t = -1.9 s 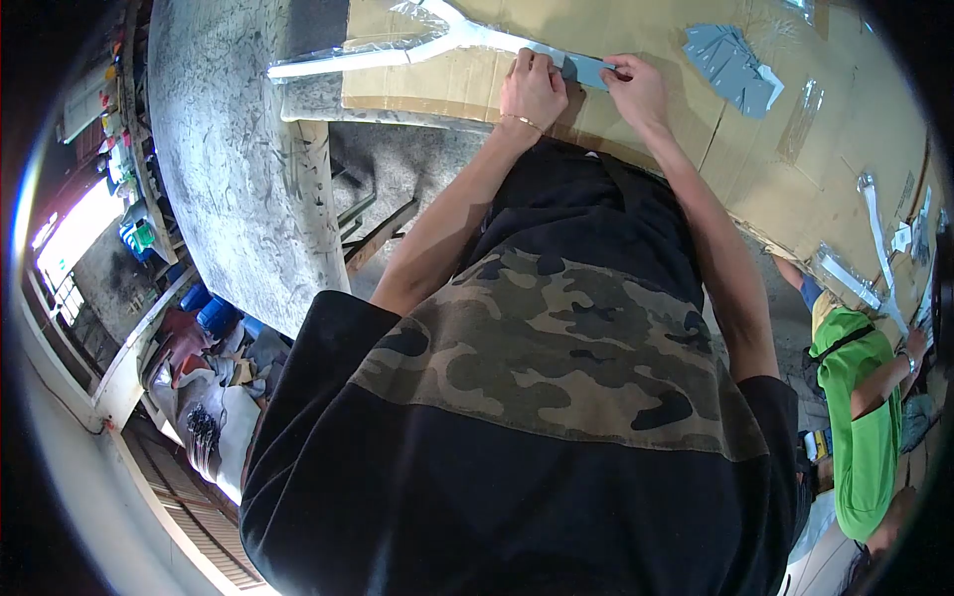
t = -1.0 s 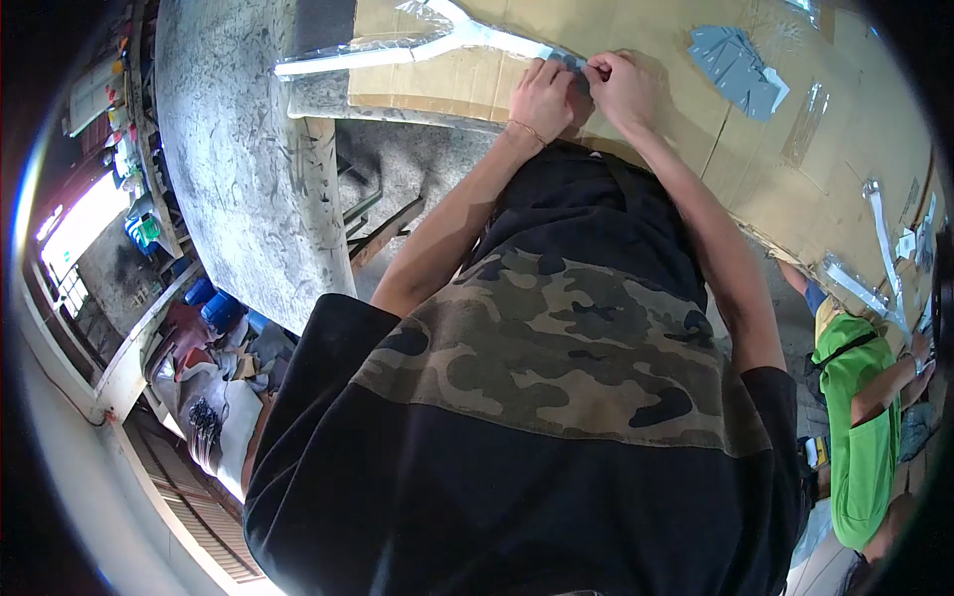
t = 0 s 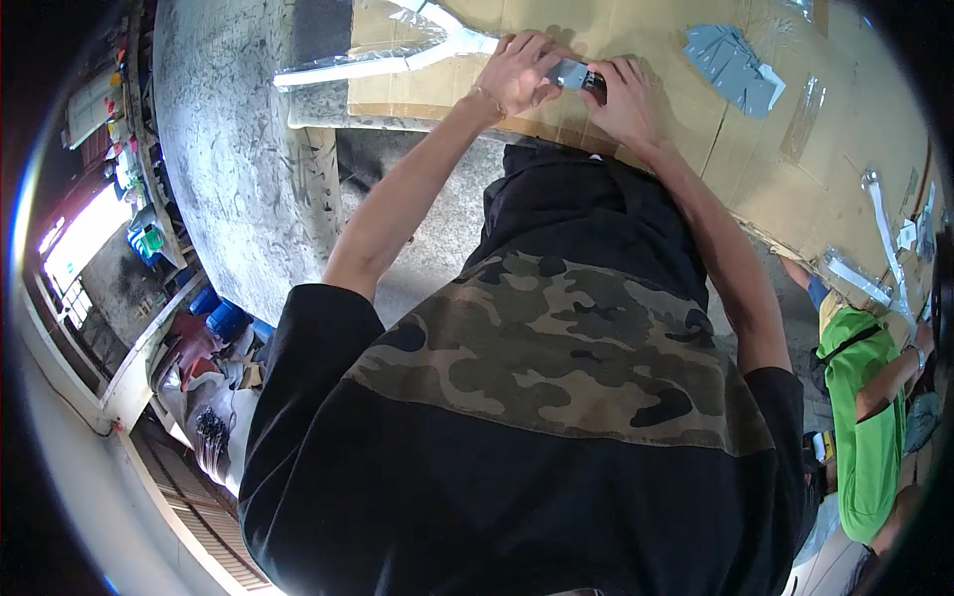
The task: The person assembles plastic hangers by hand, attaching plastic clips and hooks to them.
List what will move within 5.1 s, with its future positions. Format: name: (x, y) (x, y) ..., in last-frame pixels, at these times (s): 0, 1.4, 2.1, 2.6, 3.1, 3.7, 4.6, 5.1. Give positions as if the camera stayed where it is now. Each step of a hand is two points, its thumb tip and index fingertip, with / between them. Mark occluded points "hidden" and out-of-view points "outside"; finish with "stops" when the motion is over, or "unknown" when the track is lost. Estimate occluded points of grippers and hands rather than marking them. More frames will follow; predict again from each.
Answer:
white Y-shaped plastic-wrapped strap with grey card and black hook: (465, 40) (465, 56) (453, 75) (451, 71) (458, 65) (479, 42) (500, 32) (488, 22)
left hand: (558, 81)/(562, 54) (550, 101)/(558, 115) (525, 117)/(541, 125) (524, 119)/(539, 137) (499, 114)/(473, 94) (576, 67)/(577, 39) (597, 86)/(607, 69) (586, 84)/(601, 48)
right hand: (586, 89)/(592, 68) (572, 123)/(587, 102) (556, 109)/(541, 95) (543, 101)/(544, 98) (565, 85)/(571, 87) (661, 48)/(646, 33) (615, 99)/(624, 84) (594, 84)/(593, 55)

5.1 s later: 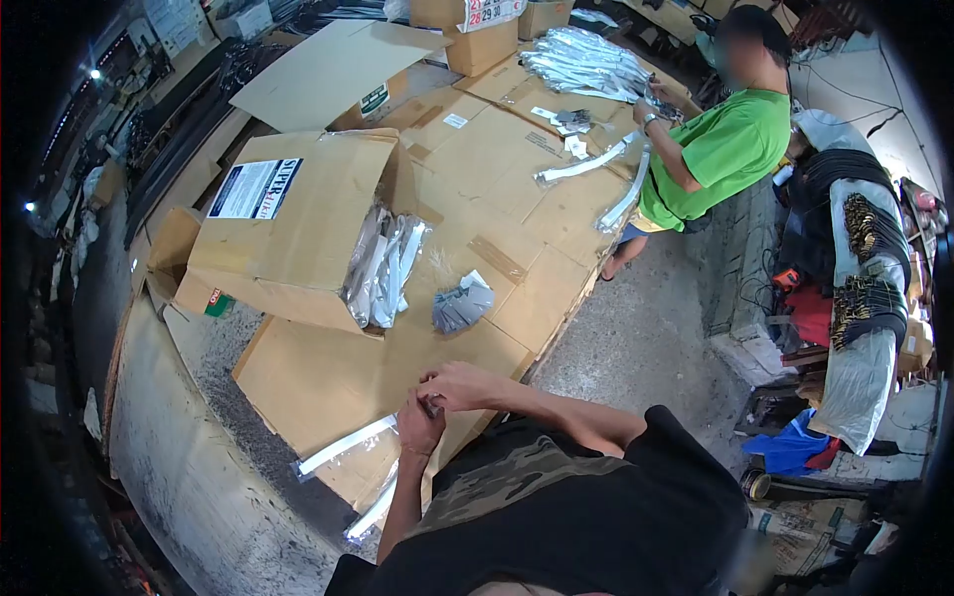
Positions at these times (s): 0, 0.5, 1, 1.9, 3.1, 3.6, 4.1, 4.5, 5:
white Y-shaped plastic-wrapped strap with grey card and black hook: (391, 429) (392, 434) (401, 447) (391, 458) (395, 448) (403, 430) (414, 421) (411, 424) (415, 436)
left hand: (440, 405)/(424, 390) (443, 396)/(409, 376) (433, 415)/(433, 406) (421, 429)/(421, 419) (423, 417)/(428, 413) (396, 397)/(398, 388) stops
right hand: (436, 404)/(423, 398) (452, 372)/(446, 359) (435, 349)/(432, 333) (425, 380)/(423, 373) (409, 360)/(404, 349) (401, 363)/(394, 351) (420, 388)/(414, 380) (411, 379)/(399, 367) (425, 400)/(412, 383)

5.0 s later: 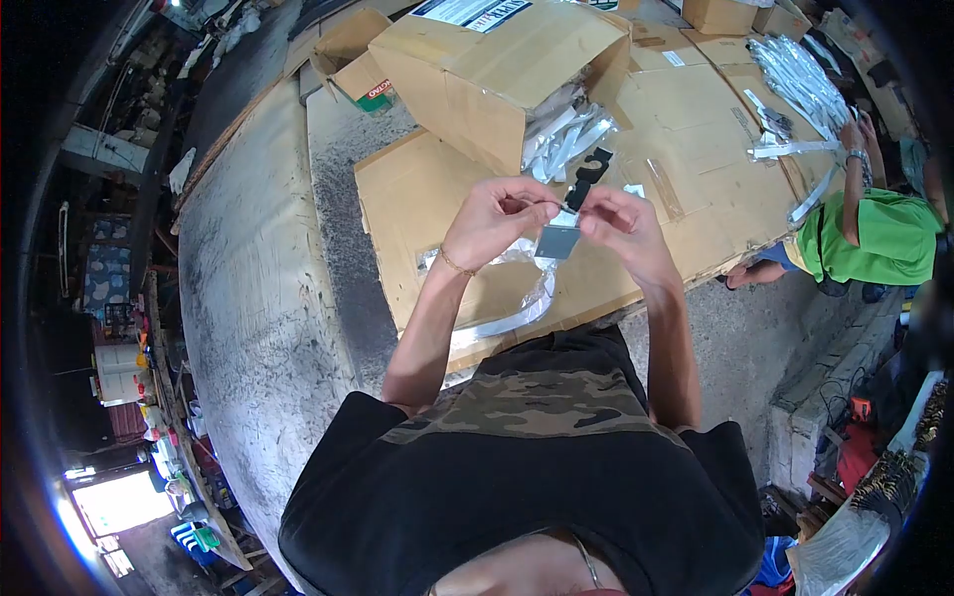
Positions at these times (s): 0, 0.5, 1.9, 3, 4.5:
white Y-shaped plastic-wrapped strap with grey card and black hook: (547, 259) (554, 271) (680, 133) (738, 131) (741, 144)
left hand: (553, 211)/(556, 208) (572, 236)/(573, 229) (669, 147)/(661, 140) (727, 130)/(721, 133) (734, 134)/(732, 142)
right hand: (582, 226)/(576, 206) (596, 223)/(595, 217) (688, 118)/(693, 109) (739, 122)/(734, 114) (740, 141)/(736, 129)

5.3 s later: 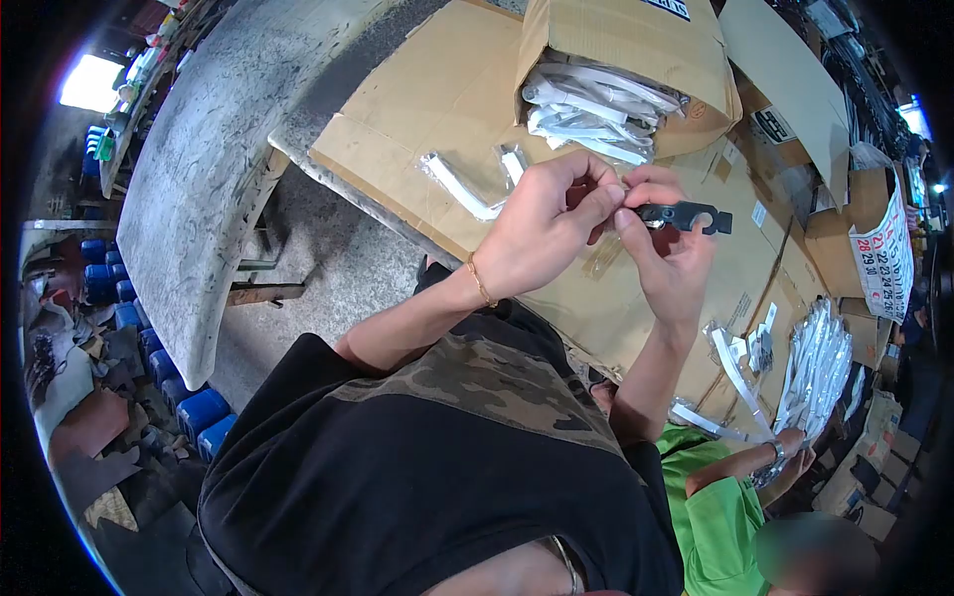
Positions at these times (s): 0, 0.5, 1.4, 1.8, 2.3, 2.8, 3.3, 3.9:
white Y-shaped plastic-wrapped strap with grey card and black hook: (623, 218) (603, 207) (482, 127) (486, 147) (431, 124) (357, 56) outside outside
left hand: (618, 195)/(614, 203) (607, 188)/(602, 193) outside/(536, 14) (482, 83)/(480, 42) outside outside outside (325, 176)/(358, 171)
right hand: (619, 218)/(632, 202) (624, 207)/(642, 167) (581, 22)/outside (505, 10)/(512, 2) (435, 76)/(434, 46) outside unknown

